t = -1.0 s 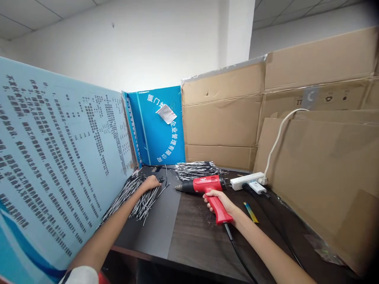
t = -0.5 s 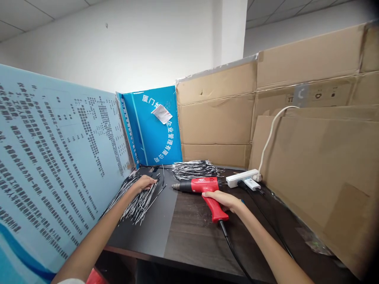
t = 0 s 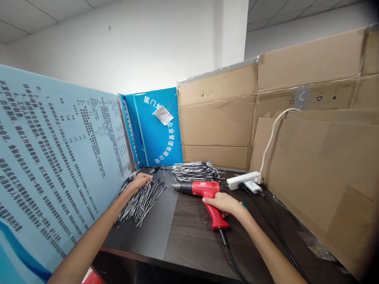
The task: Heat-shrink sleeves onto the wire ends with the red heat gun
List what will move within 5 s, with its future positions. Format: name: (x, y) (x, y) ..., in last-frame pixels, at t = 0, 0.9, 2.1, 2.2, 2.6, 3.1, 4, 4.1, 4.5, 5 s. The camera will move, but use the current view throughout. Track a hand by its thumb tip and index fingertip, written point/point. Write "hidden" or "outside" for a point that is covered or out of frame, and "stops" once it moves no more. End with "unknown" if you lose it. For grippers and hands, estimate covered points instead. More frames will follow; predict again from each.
small bunch of black and white wires: hidden (196, 190) (200, 192) (200, 190) (200, 186) (204, 191) (201, 197) stops
right hand: (204, 199)/(214, 207) (204, 164)/(202, 168) (213, 164)/(209, 166) (212, 164)/(209, 166) (207, 167)/(205, 169) (205, 169)/(203, 171) (199, 172)/(199, 177) stops

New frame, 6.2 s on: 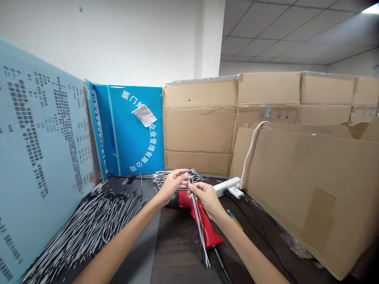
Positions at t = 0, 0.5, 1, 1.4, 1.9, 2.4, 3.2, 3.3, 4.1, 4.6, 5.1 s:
small bunch of black and white wires: (198, 219) (196, 222) (198, 222) (187, 203) (183, 219) (181, 225) (202, 186) (203, 190) (209, 198) (211, 201) (199, 204)
left hand: (189, 175)/(192, 173) (194, 182)/(196, 186) (192, 181)/(192, 185) (183, 169)/(184, 174) (181, 170)/(181, 174) (187, 181)/(184, 186) (203, 190)/(204, 199) (205, 192)/(207, 202) (212, 204)/(213, 212) (214, 208)/(215, 215) (194, 181)/(194, 184)
right hand: (190, 184)/(188, 190) (190, 186)/(188, 190) (188, 188)/(188, 194) (184, 196)/(185, 202) (191, 200)/(177, 201) (187, 205)/(176, 203) (201, 178)/(197, 179) (205, 175)/(201, 175) (213, 170)/(208, 170) (215, 169)/(210, 169) (203, 177)/(197, 179)

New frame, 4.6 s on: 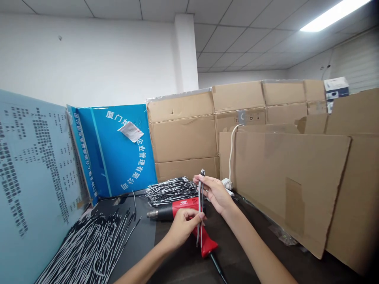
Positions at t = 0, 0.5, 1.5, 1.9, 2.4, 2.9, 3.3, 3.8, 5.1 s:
small bunch of black and white wires: (201, 207) (189, 212) (182, 226) (182, 227) (181, 224) (175, 221) (179, 201) (181, 203) (173, 206)
left hand: (204, 213)/(207, 221) (181, 190)/(183, 194) (181, 188)/(184, 188) (184, 188)/(185, 185) (181, 183)/(183, 188) (180, 186)/(183, 189) (184, 190)/(184, 201) (187, 187)/(188, 202) (179, 186)/(184, 195)
right hand: (200, 176)/(196, 176) (189, 185)/(185, 187) (180, 196)/(178, 202) (178, 197)/(176, 203) (176, 194)/(174, 202) (172, 195)/(174, 203) (182, 178)/(180, 182) (186, 180)/(183, 184) (195, 201)/(199, 198)

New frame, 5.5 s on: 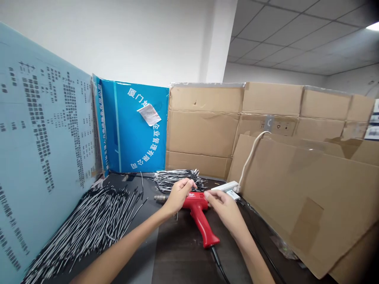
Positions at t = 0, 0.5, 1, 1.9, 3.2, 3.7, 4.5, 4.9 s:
red heat gun: (194, 204) (194, 204) (194, 204) (194, 204) (222, 185) (225, 188) (215, 192) (215, 193)
small bunch of black and white wires: (183, 198) (188, 197) (183, 209) (182, 188) (143, 200) (149, 196) (147, 193) (147, 193)
left hand: (192, 180)/(195, 188) (198, 186)/(201, 194) (195, 184)/(197, 191) (184, 177)/(190, 180) (168, 184)/(169, 191) (172, 182)/(172, 189) (169, 181)/(167, 188) (170, 182)/(168, 189)
right hand: (203, 193)/(203, 196) (200, 182)/(200, 183) (207, 199)/(208, 205) (194, 216)/(202, 222) (223, 193)/(214, 192) (223, 196)/(215, 198) (215, 203)/(209, 204) (214, 204)/(209, 204)

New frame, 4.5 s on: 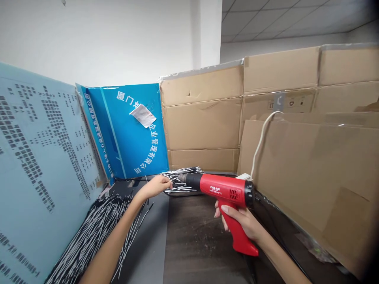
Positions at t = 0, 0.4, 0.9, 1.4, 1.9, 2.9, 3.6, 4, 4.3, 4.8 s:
red heat gun: (223, 192) (222, 193) (221, 194) (221, 194) (219, 196) (233, 189) (228, 189) (230, 186) (219, 192) (203, 208)
small bunch of black and white wires: (149, 199) (149, 200) (150, 199) (150, 199) (150, 199) (175, 199) (175, 204) (176, 207) (166, 177) (185, 177)
left hand: (172, 184)/(171, 191) (173, 185)/(172, 192) (172, 184)/(171, 192) (173, 184)/(171, 192) (171, 183)/(171, 191) (171, 174)/(168, 179) (174, 178)/(170, 183) (176, 180)/(171, 187) (176, 163)/(177, 168) (198, 171)/(198, 171)
right hand: (223, 206)/(217, 206) (222, 207)/(217, 206) (222, 208)/(217, 206) (221, 208)/(217, 208) (220, 210)/(216, 210) (232, 200)/(224, 200) (227, 202)/(220, 202) (229, 197)/(222, 198) (221, 204)/(212, 206) (208, 224)/(202, 224)

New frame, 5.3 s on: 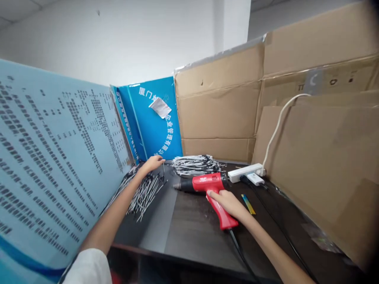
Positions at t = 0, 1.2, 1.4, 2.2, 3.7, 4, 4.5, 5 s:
small bunch of black and white wires: hidden hidden hidden (151, 154) (209, 192) (211, 192) (210, 190) (209, 186)
left hand: (166, 162)/(165, 162) (156, 179)/(151, 182) (155, 179)/(152, 181) (151, 140)/(151, 140) (199, 152)/(201, 152) (203, 155)/(204, 155) (203, 158)/(202, 155) (202, 156)/(203, 158)
right hand: (209, 193)/(217, 203) (209, 193)/(220, 206) (210, 193)/(220, 206) (209, 194)/(221, 206) (201, 167)/(200, 175) stops

